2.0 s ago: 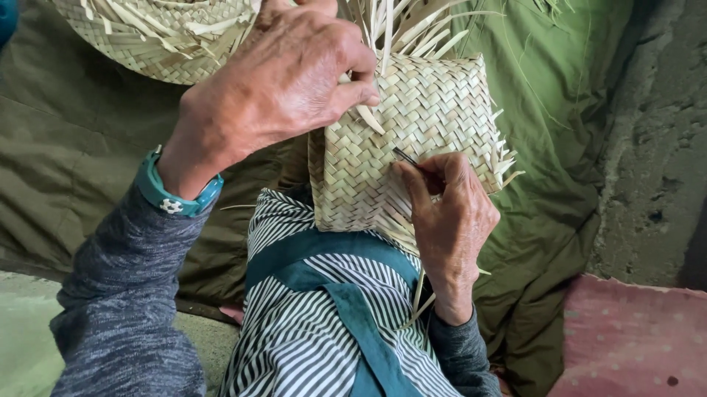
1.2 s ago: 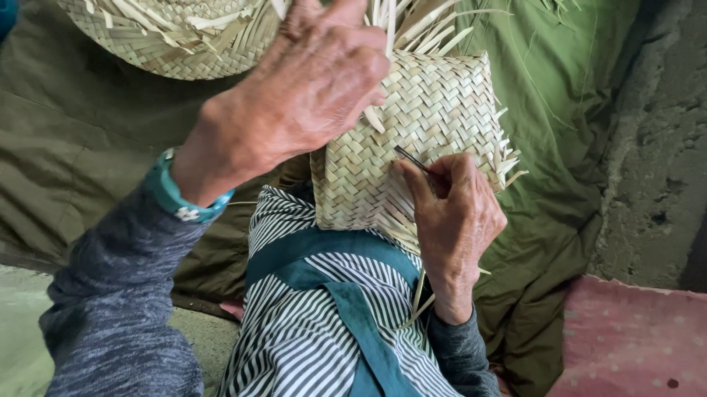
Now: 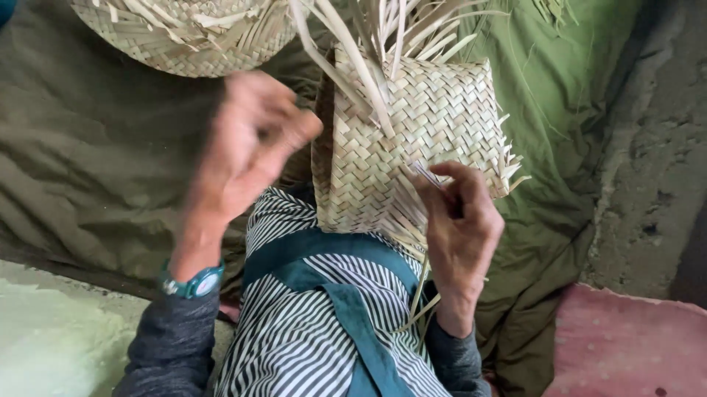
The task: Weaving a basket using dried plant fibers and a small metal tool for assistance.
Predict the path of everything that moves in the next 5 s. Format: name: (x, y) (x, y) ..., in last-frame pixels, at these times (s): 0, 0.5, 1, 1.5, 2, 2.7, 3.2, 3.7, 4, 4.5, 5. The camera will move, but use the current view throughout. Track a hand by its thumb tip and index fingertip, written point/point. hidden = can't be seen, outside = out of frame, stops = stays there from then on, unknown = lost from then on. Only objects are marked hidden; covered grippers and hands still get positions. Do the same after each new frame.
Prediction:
unfinished woven straw basket: (411, 143) (419, 133) (430, 76) (422, 61) (423, 58) (424, 57) (416, 64) (413, 65) (412, 70) stops
small thin metal weaving tool: (429, 174) (421, 154) (380, 167) (399, 156) (411, 178) (432, 164) (414, 125) (434, 174) (440, 188) (416, 146) (411, 139)
left hand: (314, 128)/(285, 93) (411, 111)/(386, 157) (383, 93)/(399, 72) (398, 68)/(377, 106) (386, 72)/(372, 101) (389, 57)/(394, 61) (401, 85)/(399, 79) (377, 48)/(379, 31) (381, 61)/(384, 38) (392, 106)/(377, 85) (389, 97)/(384, 80)
right hand: (413, 182)/(432, 169) (422, 160)/(436, 142) (409, 149)/(400, 125) (433, 124)/(404, 111) (447, 138)/(412, 119) (422, 154)/(437, 151) (398, 126)/(417, 144) (420, 187)/(430, 199) (413, 200)/(433, 190) (392, 153)/(418, 143) (393, 147)/(413, 168)

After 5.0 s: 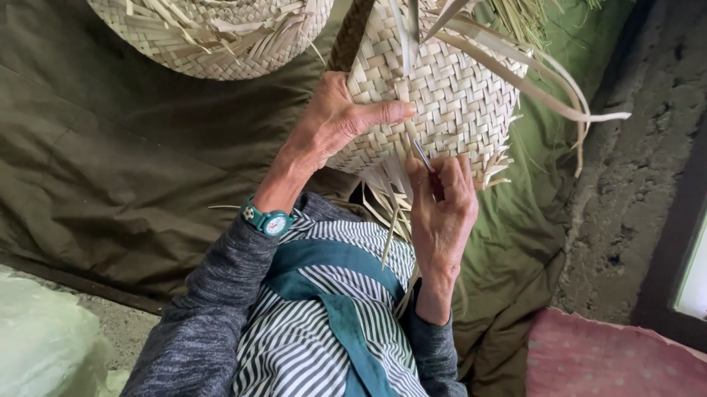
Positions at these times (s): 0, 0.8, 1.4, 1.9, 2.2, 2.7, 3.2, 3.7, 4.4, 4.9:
unfinished woven straw basket: (429, 97) (427, 98) (428, 98) (428, 101) (427, 104) (424, 108) (426, 110) (432, 117) stops
small thin metal weaving tool: (423, 157) (447, 159) (426, 136) (427, 145) (426, 144) (423, 140) (425, 143) (425, 146) (430, 149) (429, 151)
left hand: (405, 116)/(399, 99) (403, 99)/(399, 86) (408, 108)/(411, 81) (420, 105)/(401, 133) (414, 111)/(404, 131) (359, 40)/(375, 10) outside/(328, 6) (433, 105)/(397, 99) (423, 103)/(404, 84) (428, 103)/(413, 96)
right hand: (406, 163)/(424, 183) (462, 183)/(456, 172) (436, 173)/(432, 139) (440, 161)/(434, 140) (438, 157)/(431, 142) (421, 155)/(428, 150) (427, 159)/(432, 150) (419, 158)/(433, 158) (416, 153)/(440, 168) (417, 152)/(443, 168)

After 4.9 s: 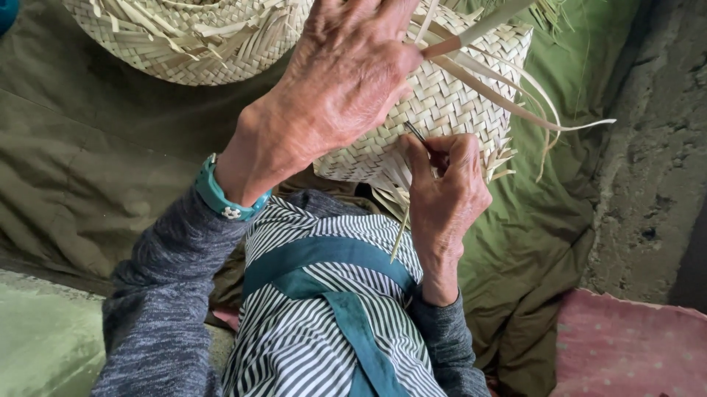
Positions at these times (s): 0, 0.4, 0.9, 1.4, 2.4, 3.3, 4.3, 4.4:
unfinished woven straw basket: (418, 97) (420, 96) (418, 97) (420, 97) (420, 97) (421, 101) (420, 110) (418, 114)
small thin metal weaving tool: (416, 135) (417, 135) (415, 134) (422, 132) (426, 126) (437, 130) (419, 122) (425, 127)
left hand: (408, 84)/(390, 78) (410, 74)/(391, 75) (408, 87)/(387, 75) (410, 67)/(406, 27) (382, 69)/(388, 54) (424, 126)/(392, 127) (423, 135)/(405, 128) (420, 136)/(407, 122)
right hand: (404, 138)/(433, 151) (402, 138)/(433, 152) (400, 137)/(433, 154) (403, 134)/(443, 154) (406, 136)/(440, 150) (420, 140)/(439, 135) (414, 143)/(417, 149) (415, 145)/(414, 156)

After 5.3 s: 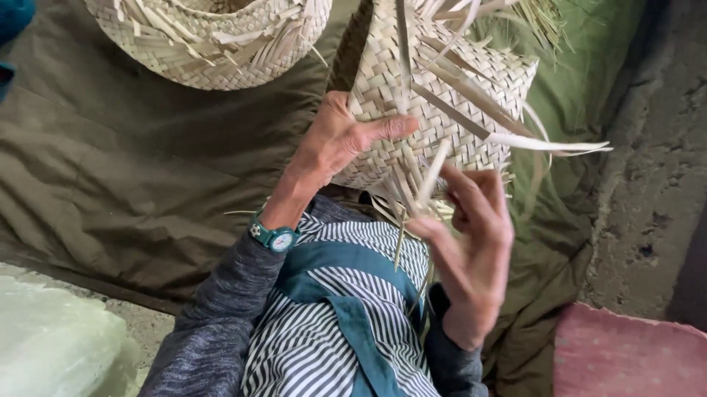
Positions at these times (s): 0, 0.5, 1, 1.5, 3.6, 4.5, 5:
small thin metal weaving tool: (429, 146) (421, 155) (408, 170) (411, 198) hidden (411, 152) (417, 147)
left hand: (410, 133)/(403, 116) (413, 141)/(380, 143) (408, 131)/(391, 120) (405, 124)/(385, 118) (416, 100)/(360, 44) (392, 69)/(409, 40) (387, 44)/(401, 66)
right hand: (406, 219)/(447, 163) (407, 155)/(420, 159) (404, 180)/(414, 194) (404, 201)/(413, 219) (486, 362)/(480, 384) (432, 214)/(420, 165) (442, 206)/(429, 157)

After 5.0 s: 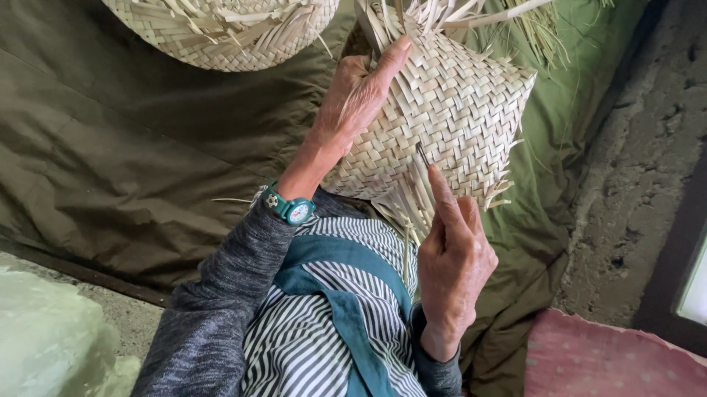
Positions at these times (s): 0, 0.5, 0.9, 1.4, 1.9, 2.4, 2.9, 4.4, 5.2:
unfinished woven straw basket: (429, 121) (428, 121) (429, 121) (427, 121) (427, 120) (431, 121) (435, 127) (433, 115) (443, 120)
small thin metal weaving tool: (423, 156) (423, 151) (427, 155) (426, 152) (426, 148) (428, 152) (429, 140) (421, 106) (424, 122)
left hand: (404, 53)/(411, 75) (398, 54)/(407, 74) (401, 52)/(403, 87) (394, 62)/(399, 58) (395, 48)/(395, 73) (398, 54)/(400, 93) (395, 53)/(406, 62) (412, 64)/(393, 54) outside
right hand: (441, 215)/(435, 167) (439, 205)/(433, 162) (447, 209)/(442, 168) (448, 209)/(442, 164) (448, 208)/(439, 160) (442, 181)/(439, 160) (445, 181)/(438, 146) (434, 126)/(431, 113) (436, 144)/(436, 129)

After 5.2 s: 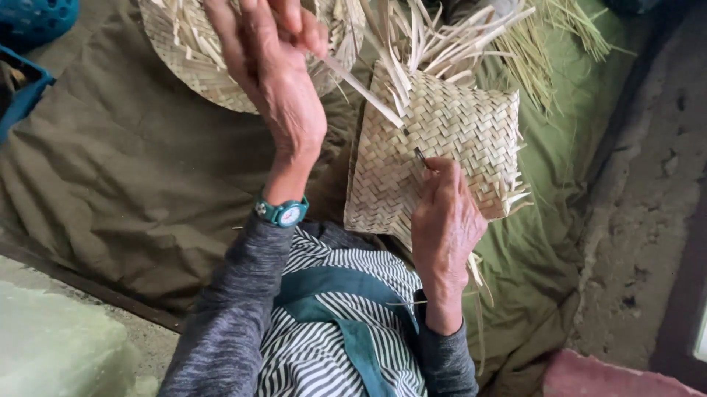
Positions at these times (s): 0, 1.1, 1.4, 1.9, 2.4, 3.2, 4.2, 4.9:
unfinished woven straw basket: (433, 154) (450, 170) (444, 170) (449, 166) stops
small thin metal weaving tool: (421, 157) (434, 179) (426, 179) (433, 176) stops
left hand: (258, 1)/outside (424, 113)/(400, 113) (414, 129)/(390, 125) (413, 115)/(382, 126) (431, 122)/(422, 129) (428, 127)/(422, 130) (435, 139)/(423, 141) (419, 126)/(413, 125)
right hand: (433, 176)/(432, 162) (433, 191)/(444, 189) (423, 185)/(438, 193) (424, 180)/(449, 200) (424, 179)/(447, 197) (423, 179)/(447, 196) (426, 177)/(448, 194) (431, 179)/(448, 191)

